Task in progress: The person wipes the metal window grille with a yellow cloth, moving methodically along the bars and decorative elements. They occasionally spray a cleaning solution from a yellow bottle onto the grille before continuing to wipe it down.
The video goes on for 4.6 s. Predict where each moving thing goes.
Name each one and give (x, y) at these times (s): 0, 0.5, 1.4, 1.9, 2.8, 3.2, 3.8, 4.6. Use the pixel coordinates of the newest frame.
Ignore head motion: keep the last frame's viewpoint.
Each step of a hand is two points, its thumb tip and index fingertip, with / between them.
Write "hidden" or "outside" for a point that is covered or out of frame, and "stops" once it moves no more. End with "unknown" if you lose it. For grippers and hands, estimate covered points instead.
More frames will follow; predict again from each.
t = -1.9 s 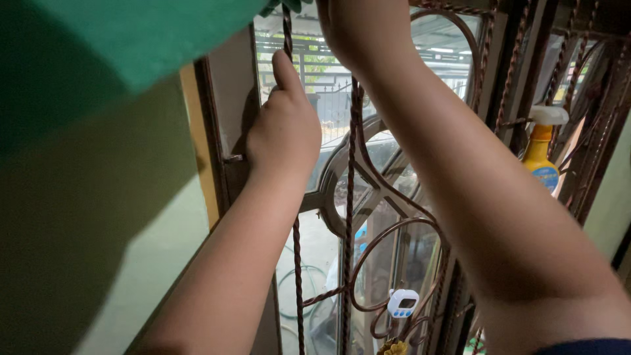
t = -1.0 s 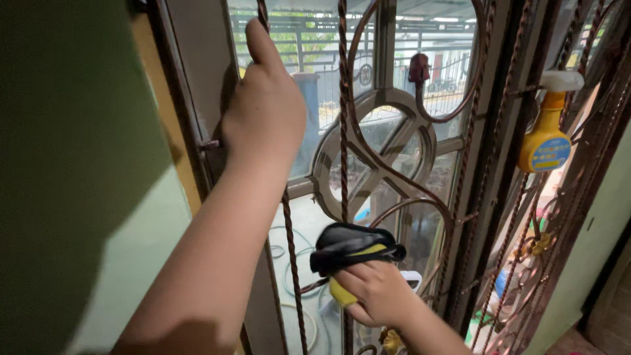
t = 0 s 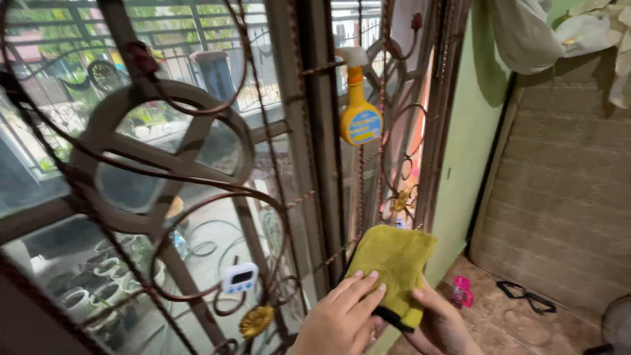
yellow and black cleaning cloth: (392, 271) (438, 264) (355, 277) (299, 278) outside outside outside (267, 139)
left hand: (380, 326)/(380, 287) (449, 309)/(445, 282) (354, 281)/(352, 262) (275, 284)/(250, 250) (108, 148)/(37, 128) (111, 147)/(43, 130) (107, 147)/(40, 133) (97, 140)/(28, 118)
right hand: (417, 286)/(394, 264) (454, 271)/(430, 270) (371, 276)/(356, 266) (327, 277)/(315, 270) outside (243, 45)/outside outside (275, 144)/(270, 123)

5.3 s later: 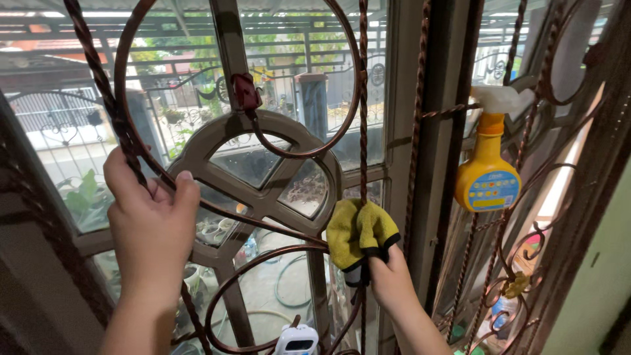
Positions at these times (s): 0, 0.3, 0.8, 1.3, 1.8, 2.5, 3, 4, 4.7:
yellow and black cleaning cloth: (360, 237) (357, 239) (533, 238) (370, 151) (384, 14) (372, 141) outside (376, 30) (348, 63)
left hand: (186, 179)/(135, 155) (185, 181)/(130, 158) (183, 182)/(128, 159) (184, 179)/(128, 156) (183, 182)/(127, 163) stops
right hand: (370, 254)/(367, 233) (369, 264)/(368, 235) (473, 241)/(472, 222) (372, 184)/(364, 183) (414, 19)/(367, 16) (380, 154)/(366, 153) outside/(344, 7) (419, 39)/(386, 24) (340, 107)/(361, 58)

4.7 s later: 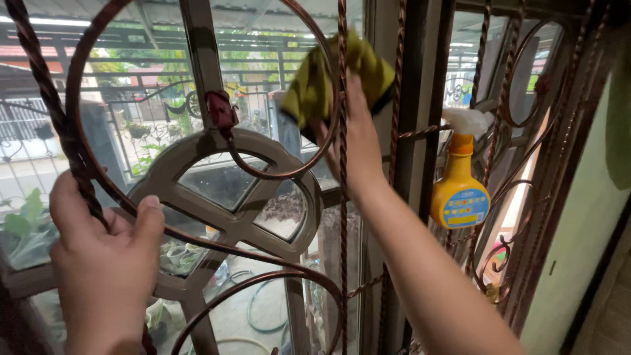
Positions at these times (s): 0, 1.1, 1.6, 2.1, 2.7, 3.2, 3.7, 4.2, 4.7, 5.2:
yellow and black cleaning cloth: (333, 84) (343, 116) (292, 214) (297, 224) (285, 231) (283, 234) (287, 243) (280, 259) (249, 198) (256, 196)
left hand: (153, 206)/(86, 183) (158, 209)/(89, 184) (141, 203)/(93, 176) (118, 212)/(94, 179) (123, 214)/(99, 181) (135, 213)/(104, 186) (130, 211)/(99, 188) (133, 212)/(103, 187) (132, 212)/(106, 189) (139, 214)/(115, 186)
right hand: (325, 126)/(346, 80) (352, 138)/(347, 111) (289, 246)/(301, 205) (297, 234)/(314, 204) (291, 255)/(300, 210) (281, 257)/(303, 211) (290, 256)/(301, 212) (298, 221)/(309, 205) (227, 237)/(228, 183) (215, 236)/(237, 174)

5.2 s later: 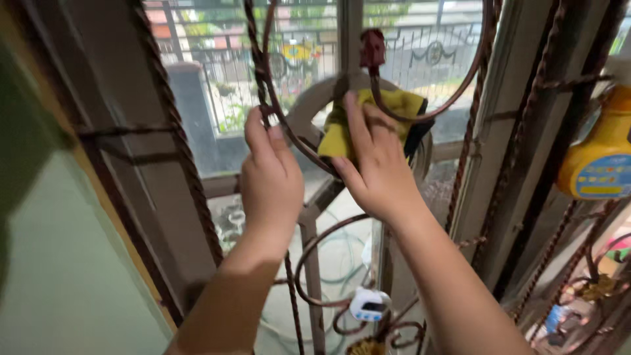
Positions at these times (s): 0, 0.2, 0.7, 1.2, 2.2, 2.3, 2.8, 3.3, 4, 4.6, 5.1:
yellow and black cleaning cloth: (370, 123) (351, 131) (349, 123) (348, 124) (345, 137) (342, 138) (345, 155) (351, 158) (342, 163) (347, 145) (354, 130)
left hand: (276, 132)/(256, 109) (275, 130)/(258, 107) (275, 129)/(255, 105) (275, 132)/(256, 111) (273, 134)/(253, 113) (273, 135)/(253, 114) (272, 134)/(253, 113) (271, 134)/(253, 111) (269, 134)/(248, 113) (277, 141)/(261, 113) (214, 163)/(226, 114)
right hand: (332, 156)/(353, 102) (336, 164)/(341, 132) (327, 172)/(339, 124) (329, 169)/(339, 123) (325, 161)/(341, 114) (323, 164)/(338, 120) (320, 162)/(343, 125) (321, 158)/(343, 136) (318, 160)/(341, 127) (334, 174)/(329, 129) (331, 170)/(334, 123)

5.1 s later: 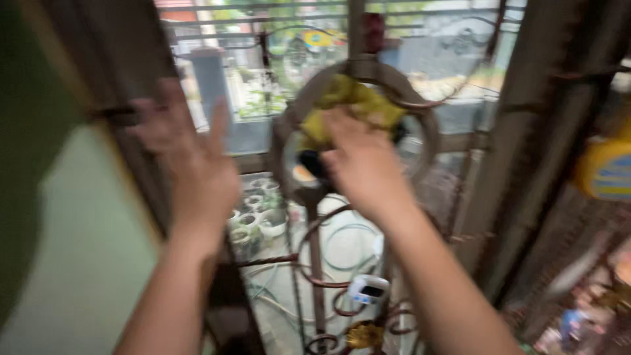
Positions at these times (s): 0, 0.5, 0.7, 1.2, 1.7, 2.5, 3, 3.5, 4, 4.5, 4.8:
yellow and black cleaning cloth: (350, 118) (331, 121) (366, 120) (320, 74) (381, 89) (392, 97) (388, 79) (422, 136) (299, 165) (300, 174) (305, 167)
left hand: (213, 145)/(225, 98) (202, 163)/(224, 132) (214, 159)/(237, 138) (221, 157)/(237, 138) (208, 155)/(219, 138) (194, 165)/(206, 130) (207, 169)/(226, 141) (212, 157)/(229, 135) (220, 155)/(232, 145) (226, 151)/(229, 153) (220, 158)/(218, 139)
right hand: (327, 156)/(331, 111) (304, 150)/(305, 122) (332, 134)/(348, 118) (298, 118)/(287, 77) (354, 148)/(364, 79) (371, 146)/(362, 88) (341, 151)/(344, 87) (408, 164)/(437, 109) (287, 190)/(279, 160) (291, 206)/(287, 169) (289, 201)/(287, 170)

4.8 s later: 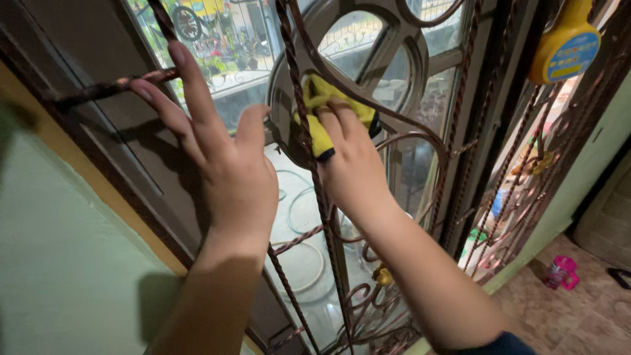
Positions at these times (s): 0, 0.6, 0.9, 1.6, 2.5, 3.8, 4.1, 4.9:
yellow and black cleaning cloth: (333, 116) (456, 189) (478, 211) (373, 165) (381, 156) (389, 126) (398, 171) (393, 145)
left hand: (255, 121)/(248, 98) (250, 120)/(260, 129) (245, 122)/(263, 118) (335, 200)/(309, 198) (336, 203)/(315, 194) (336, 204)/(317, 198) (336, 205)/(317, 200) (336, 201)/(311, 198)
right hand: (321, 159)/(316, 124) (475, 185)/(475, 164) (492, 196)/(488, 188) (391, 195)/(374, 167) (393, 183)/(375, 155) (393, 148)/(383, 114) (403, 192)/(394, 159) (398, 169)/(389, 139)

